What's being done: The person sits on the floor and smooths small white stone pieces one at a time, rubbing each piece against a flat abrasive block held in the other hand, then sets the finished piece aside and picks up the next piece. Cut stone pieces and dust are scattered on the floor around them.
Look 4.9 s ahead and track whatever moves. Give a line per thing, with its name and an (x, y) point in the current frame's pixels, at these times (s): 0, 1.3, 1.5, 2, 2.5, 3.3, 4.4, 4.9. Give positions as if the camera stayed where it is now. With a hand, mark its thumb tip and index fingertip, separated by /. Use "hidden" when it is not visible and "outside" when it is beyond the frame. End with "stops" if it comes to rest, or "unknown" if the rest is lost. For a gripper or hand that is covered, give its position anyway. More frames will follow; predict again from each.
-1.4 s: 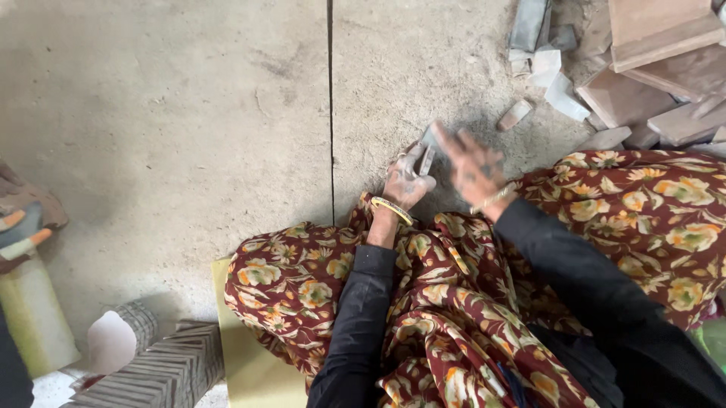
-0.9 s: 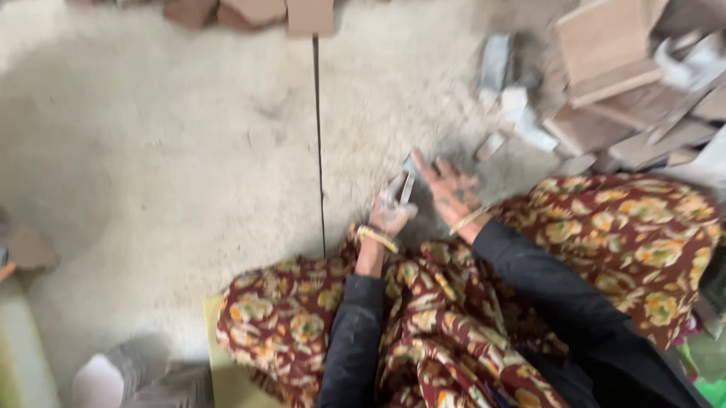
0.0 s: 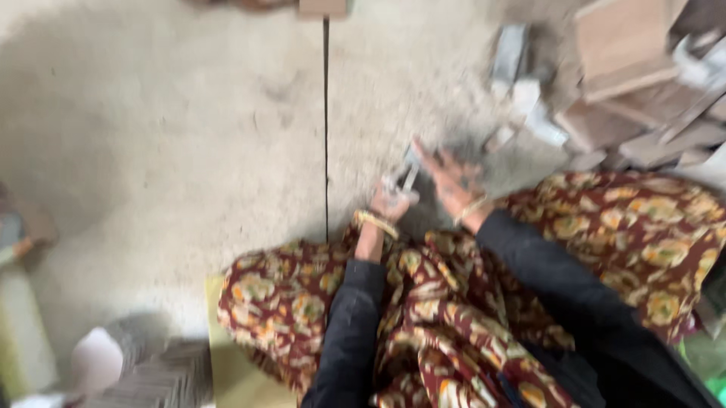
grey abrasive block: (413, 156) (416, 172) (416, 174) (440, 162) (413, 176) (411, 177) (424, 163) (413, 176)
left hand: (415, 197)/(408, 167) (416, 196)/(416, 177) (411, 199)/(421, 174) (404, 202)/(420, 169) (410, 193)/(418, 173) (411, 200)/(409, 189) (408, 200)/(407, 176) (398, 204)/(396, 185)
right hand: (441, 176)/(416, 145) (441, 202)/(425, 154) (439, 198)/(424, 155) (441, 177)/(442, 145) (414, 195)/(415, 159) (413, 194)/(414, 163) (432, 178)/(427, 152) (411, 189)/(407, 166)

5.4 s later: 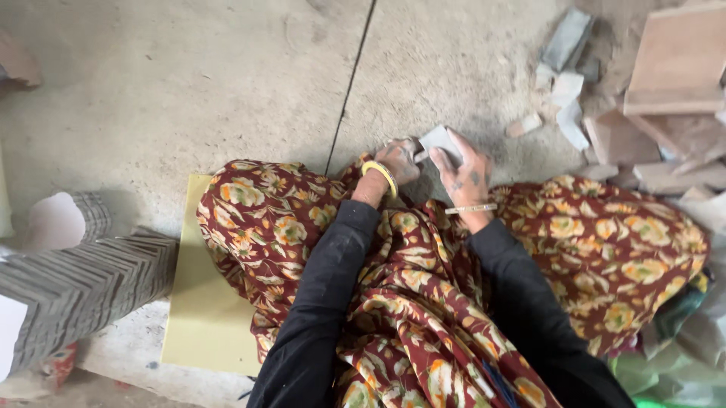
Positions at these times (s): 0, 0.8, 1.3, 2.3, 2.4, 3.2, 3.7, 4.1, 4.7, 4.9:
small flat stone tile: (421, 156) (413, 145) (416, 149) (428, 143) (427, 144) (423, 151) (428, 153) (430, 146) (430, 150) (429, 157)
grey abrasive block: (439, 143) (432, 132) (431, 131) (462, 89) (452, 106) (424, 117) (431, 120) (448, 118) (438, 104) (431, 117)
left hand: (411, 168)/(414, 153) (413, 153)/(407, 148) (434, 160)/(424, 138) (425, 167)/(421, 135) (422, 168)/(421, 142) (428, 171)/(425, 143) (434, 174)/(428, 150) (425, 175)/(419, 135) (424, 179)/(418, 145) (431, 169)/(433, 139)
right hand: (430, 146)/(448, 127) (428, 135)/(440, 115) (429, 137)/(442, 113) (455, 97)/(467, 80) (447, 106)/(459, 87) (424, 118)/(436, 100) (432, 124)/(445, 100) (454, 122)/(463, 107) (439, 111)/(447, 95) (432, 120)/(441, 103)

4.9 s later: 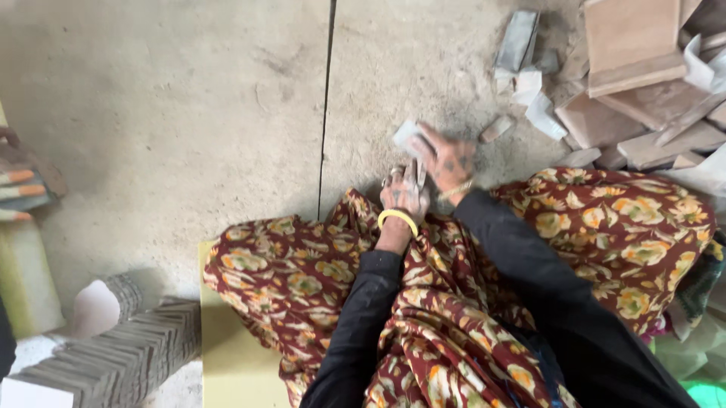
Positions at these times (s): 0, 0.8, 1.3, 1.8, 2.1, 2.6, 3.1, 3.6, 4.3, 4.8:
grey abrasive block: (410, 138) (424, 133) (412, 136) (416, 140) (417, 143) (414, 140) (417, 144) (429, 139) (431, 140) (444, 148)
left hand: (424, 185)/(419, 156) (418, 187)/(409, 154) (407, 188)/(400, 160) (422, 200)/(406, 180) (419, 208)/(405, 181) (413, 201)/(405, 176) (416, 196)/(405, 180) (410, 188)/(407, 172) (412, 198)/(415, 172) (423, 186)/(424, 169)
right hand: (411, 141)/(416, 123) (427, 138)/(430, 123) (410, 136)/(422, 121) (417, 143)/(427, 125) (414, 151)/(428, 131) (416, 147)/(427, 125) (409, 155)/(422, 132) (424, 142)/(437, 125) (427, 141)/(440, 124) (434, 157)/(454, 134)

